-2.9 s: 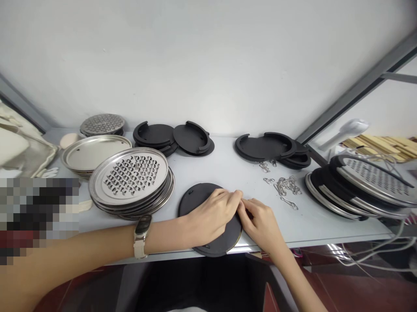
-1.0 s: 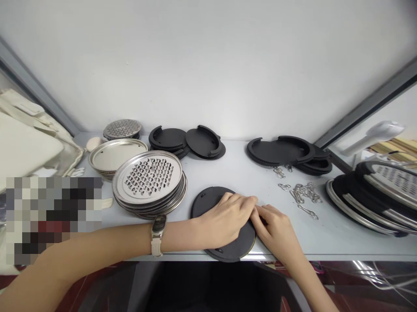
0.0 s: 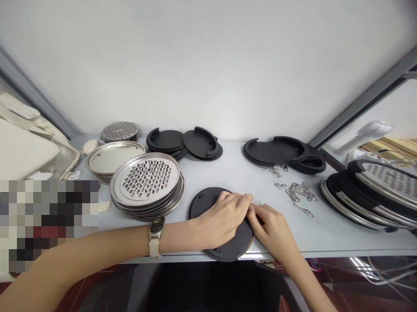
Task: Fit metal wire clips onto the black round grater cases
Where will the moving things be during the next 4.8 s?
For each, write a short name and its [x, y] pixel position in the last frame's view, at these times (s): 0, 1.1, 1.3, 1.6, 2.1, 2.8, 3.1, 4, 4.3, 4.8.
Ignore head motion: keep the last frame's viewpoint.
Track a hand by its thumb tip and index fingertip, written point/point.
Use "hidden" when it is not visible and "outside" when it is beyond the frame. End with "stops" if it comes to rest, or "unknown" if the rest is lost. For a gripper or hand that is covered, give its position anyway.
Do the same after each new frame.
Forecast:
left hand: [236, 216]/[254, 209] [240, 214]/[244, 212] [240, 214]/[244, 212] [242, 213]/[247, 209] unknown

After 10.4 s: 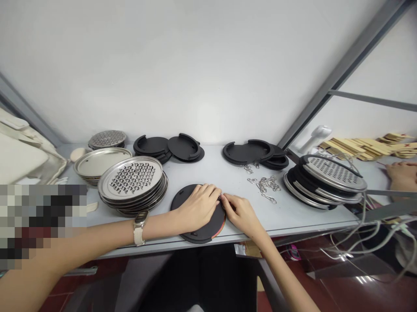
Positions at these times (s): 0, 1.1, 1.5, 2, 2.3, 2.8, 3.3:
left hand: [218, 201]/[221, 201] [219, 201]/[222, 201] [218, 201]/[223, 202] [218, 202]/[225, 202] [219, 202]/[227, 201] [215, 198]/[224, 188] [214, 200]/[227, 191]

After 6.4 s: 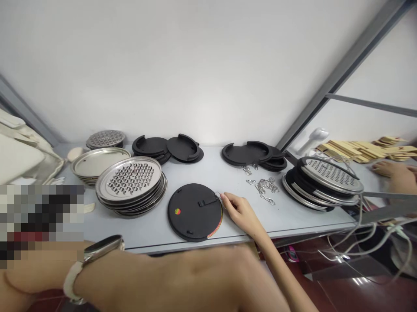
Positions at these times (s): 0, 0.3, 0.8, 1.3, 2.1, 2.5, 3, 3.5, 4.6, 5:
left hand: [223, 284]/[245, 255] [214, 211]/[211, 202] [216, 202]/[210, 200] stops

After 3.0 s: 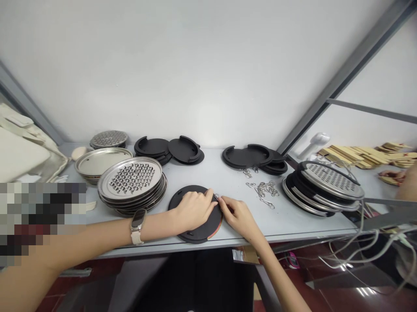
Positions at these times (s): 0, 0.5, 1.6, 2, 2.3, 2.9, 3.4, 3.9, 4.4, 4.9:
left hand: [215, 202]/[208, 200] [215, 202]/[208, 199] [215, 203]/[208, 200] [215, 203]/[208, 199] [215, 203]/[209, 197] [214, 204]/[217, 193] [215, 203]/[216, 194] [216, 203]/[216, 195] stops

